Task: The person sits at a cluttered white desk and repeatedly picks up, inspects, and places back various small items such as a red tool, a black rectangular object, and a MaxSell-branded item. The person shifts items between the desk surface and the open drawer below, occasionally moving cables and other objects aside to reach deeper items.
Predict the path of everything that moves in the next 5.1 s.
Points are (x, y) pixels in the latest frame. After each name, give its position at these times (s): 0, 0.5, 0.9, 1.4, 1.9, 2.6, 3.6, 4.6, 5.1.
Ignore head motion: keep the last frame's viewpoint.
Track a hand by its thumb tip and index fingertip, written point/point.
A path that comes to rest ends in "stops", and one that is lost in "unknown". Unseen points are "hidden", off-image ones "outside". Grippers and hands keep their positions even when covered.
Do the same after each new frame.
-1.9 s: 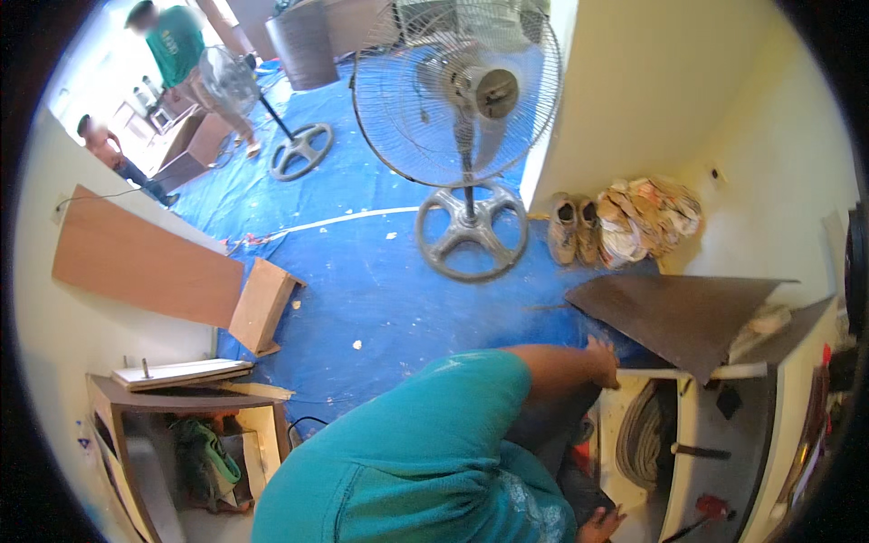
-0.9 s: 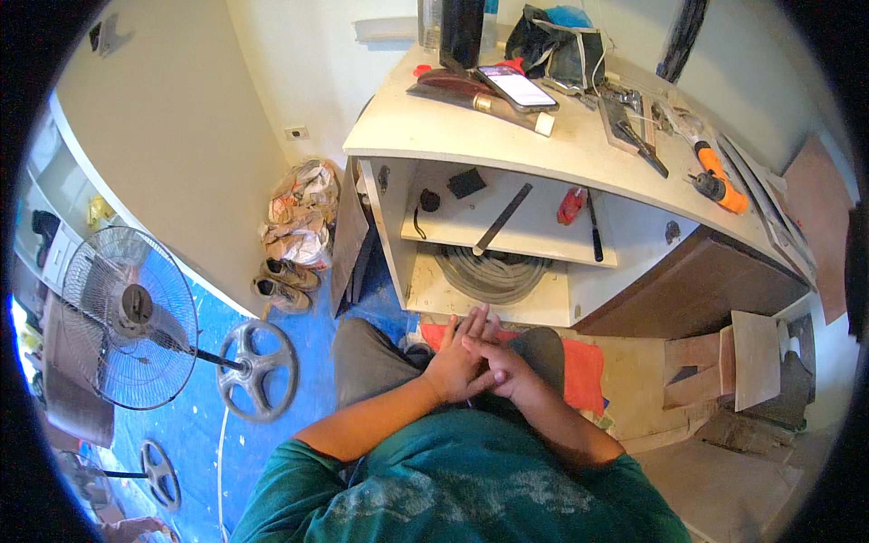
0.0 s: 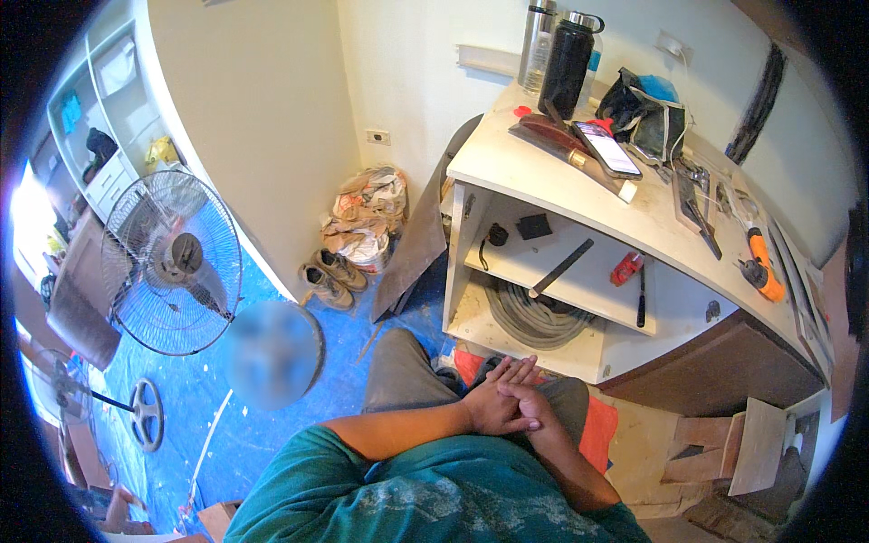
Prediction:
left hand: (534, 426)/(537, 367) (508, 293)/(500, 280) (516, 296)/(506, 283) (507, 282)/(504, 278) (497, 279)/(489, 273) (530, 312)/(549, 305) (423, 338)/(406, 324) (423, 331)/(407, 325) (417, 327)/(404, 326)
right hand: (506, 385)/(498, 372) (492, 394)/(491, 354) (488, 367)/(478, 333) (490, 364)/(488, 331) (495, 362)/(495, 334) (566, 307)/(550, 286) (573, 382)/(580, 375) (574, 315)/(576, 324) (544, 233)/(539, 219)

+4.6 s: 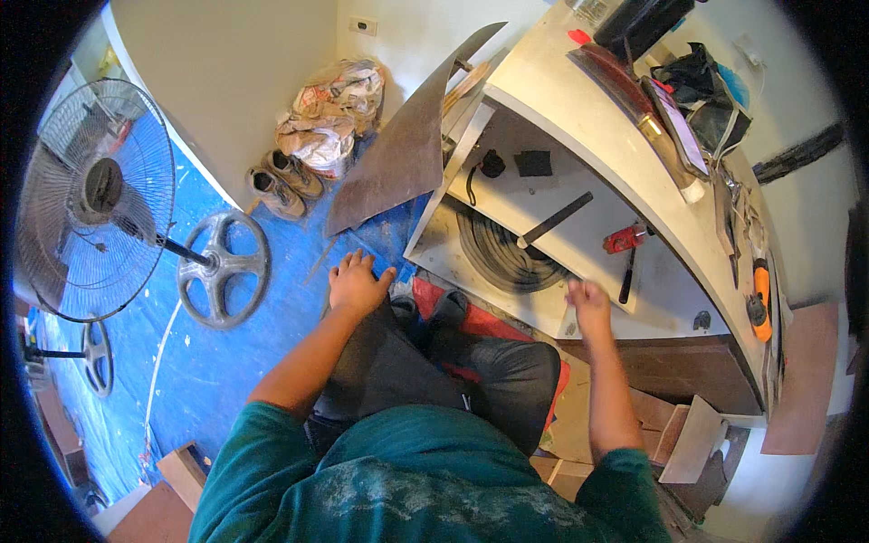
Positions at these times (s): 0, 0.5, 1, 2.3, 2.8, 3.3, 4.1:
dark gray piece of sandpaper: (532, 163) (533, 167) (539, 165) (501, 362) (538, 343) (556, 340) (551, 371)
left hand: (390, 271)/(370, 258) (383, 265)/(366, 259) (384, 264)/(366, 258) (491, 350)/(479, 354) (406, 339)/(396, 299) (395, 321)/(361, 278) (395, 315)/(370, 271)
right hand: (570, 284)/(568, 293) (544, 172)/(541, 155) (554, 178)/(553, 170) (531, 333)/(506, 319) (565, 320)/(551, 307) (574, 316)/(554, 314) (552, 357)/(555, 341)

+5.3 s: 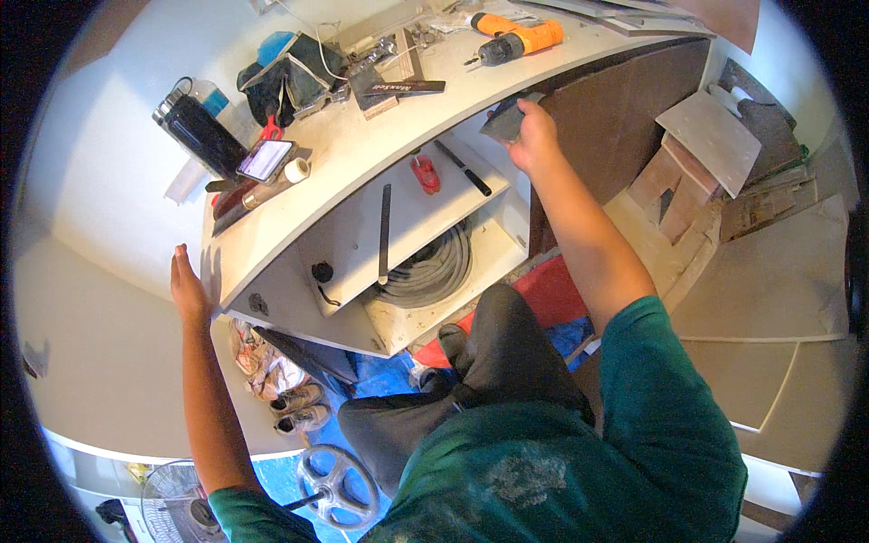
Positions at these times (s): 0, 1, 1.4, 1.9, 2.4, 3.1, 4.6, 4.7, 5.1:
dark gray piece of sandpaper: (508, 121) (486, 123) (464, 130) (427, 154) (374, 189) (363, 196) (251, 286) (270, 267) (289, 256)
left hand: (178, 249)/(182, 246) (205, 252)/(192, 249) (210, 249)/(191, 244) (211, 242)/(189, 238) (209, 247)/(187, 245) (203, 249)/(181, 253) (187, 249)/(183, 248) stops
right hand: (519, 99)/(507, 95) (486, 122)/(494, 96) (459, 137)/(474, 101) (416, 164)/(427, 129) (380, 194)/(391, 157) (361, 198)/(364, 182) (263, 278)/(268, 269) (280, 264)/(287, 256) (310, 233)/(312, 226)

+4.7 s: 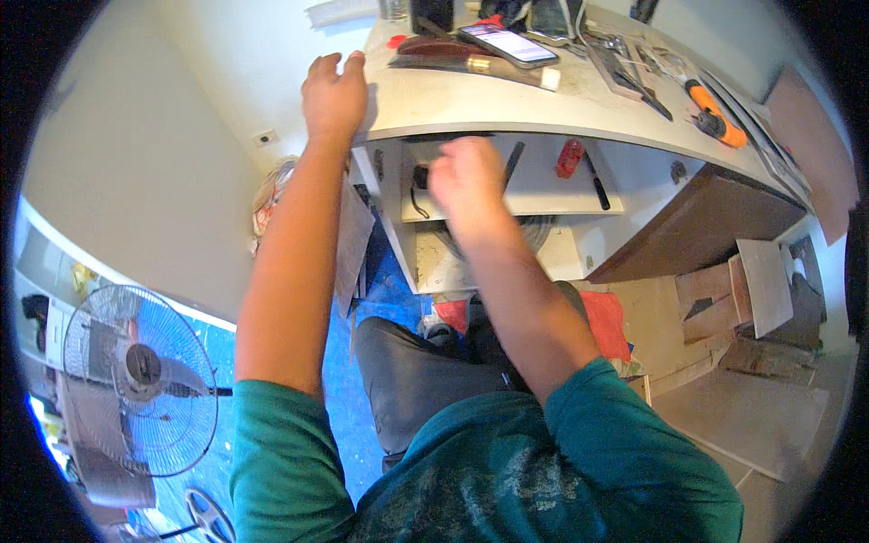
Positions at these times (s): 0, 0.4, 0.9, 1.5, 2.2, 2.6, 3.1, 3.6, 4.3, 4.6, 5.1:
dark gray piece of sandpaper: (439, 137) (462, 141) (449, 142) (583, 298) (572, 299) stops
left hand: (355, 54)/(336, 55) (355, 56)/(339, 57) (339, 54)/(324, 53) (379, 139)/(392, 127) (517, 132)/(524, 123) (598, 139)/(602, 135) (643, 145)/(645, 143) (568, 137)/(569, 133) (350, 153)/(351, 143) (463, 166)/(425, 131) (567, 185)/(571, 142)
right hand: (452, 142)/(467, 139) (498, 136)/(506, 132) (464, 154)/(467, 148) (596, 293)/(590, 289) (579, 317)/(581, 298) (580, 301)/(578, 294) (579, 302)/(578, 295) (587, 297)/(582, 295) stops

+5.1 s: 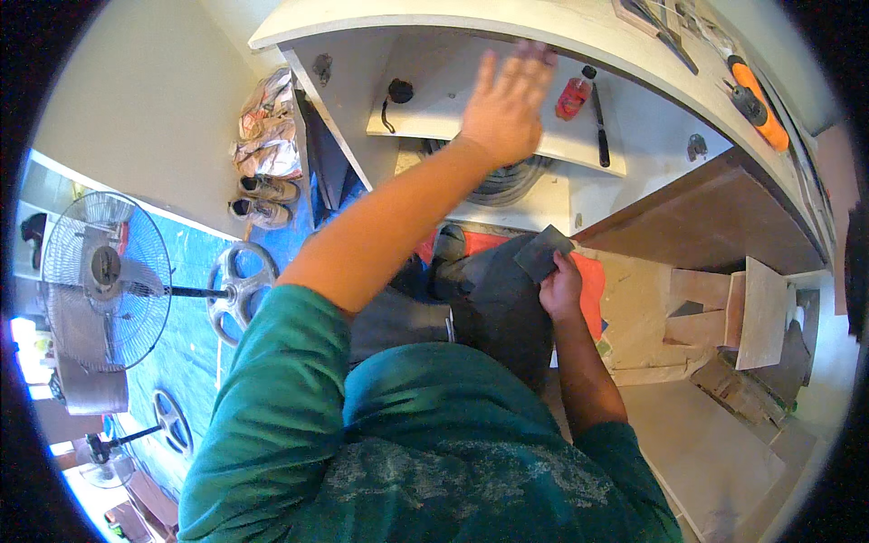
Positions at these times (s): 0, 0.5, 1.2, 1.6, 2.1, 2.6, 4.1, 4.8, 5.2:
dark gray piece of sandpaper: (543, 254) (547, 253) (428, 197) (317, 94) (318, 64) (332, 75) (333, 52) (346, 49) (321, 53)
left hand: (541, 116)/(552, 65) (491, 198)/(473, 208) (461, 242)/(401, 153) (343, 125)/(301, 88) (346, 75)/(293, 53) (325, 72)/(338, 64) (344, 49)/(340, 37) (373, 50)/(348, 31) (347, 50)/(319, 31)
right hand: (558, 252)/(556, 247) (561, 251)/(556, 243) (443, 188)/(437, 162) outside outside outside outside stops

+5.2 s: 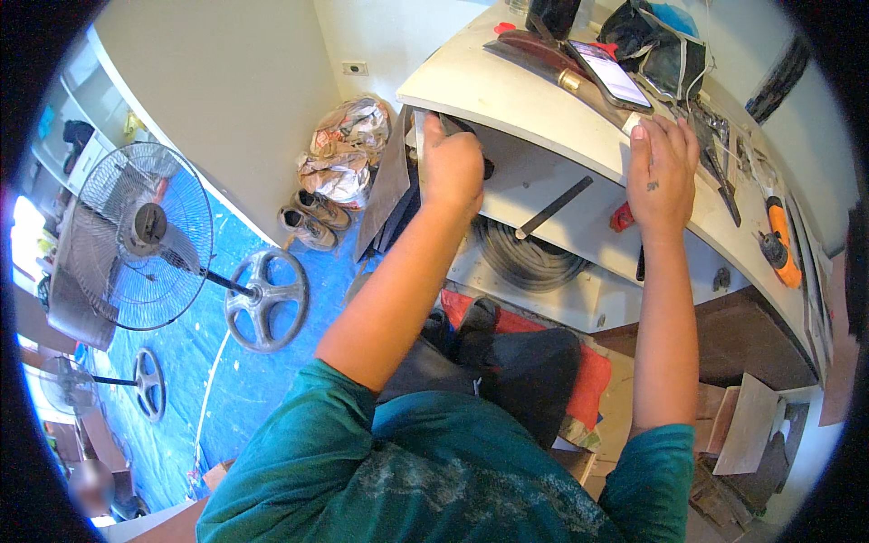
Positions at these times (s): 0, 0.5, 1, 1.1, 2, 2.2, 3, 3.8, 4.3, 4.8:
dark gray piece of sandpaper: (454, 128) (503, 137) (512, 142) (536, 153) (484, 131) (478, 130) (462, 127) (559, 164) (578, 176) (512, 301)
left hand: (480, 137)/(454, 103) (544, 164)/(524, 138) (537, 178)/(526, 176) (532, 180)/(521, 180) (509, 141)/(467, 105) (504, 141)/(464, 108) (485, 139)/(453, 104) (573, 171)/(526, 138) (577, 209)/(573, 185) (511, 300)/(519, 276)

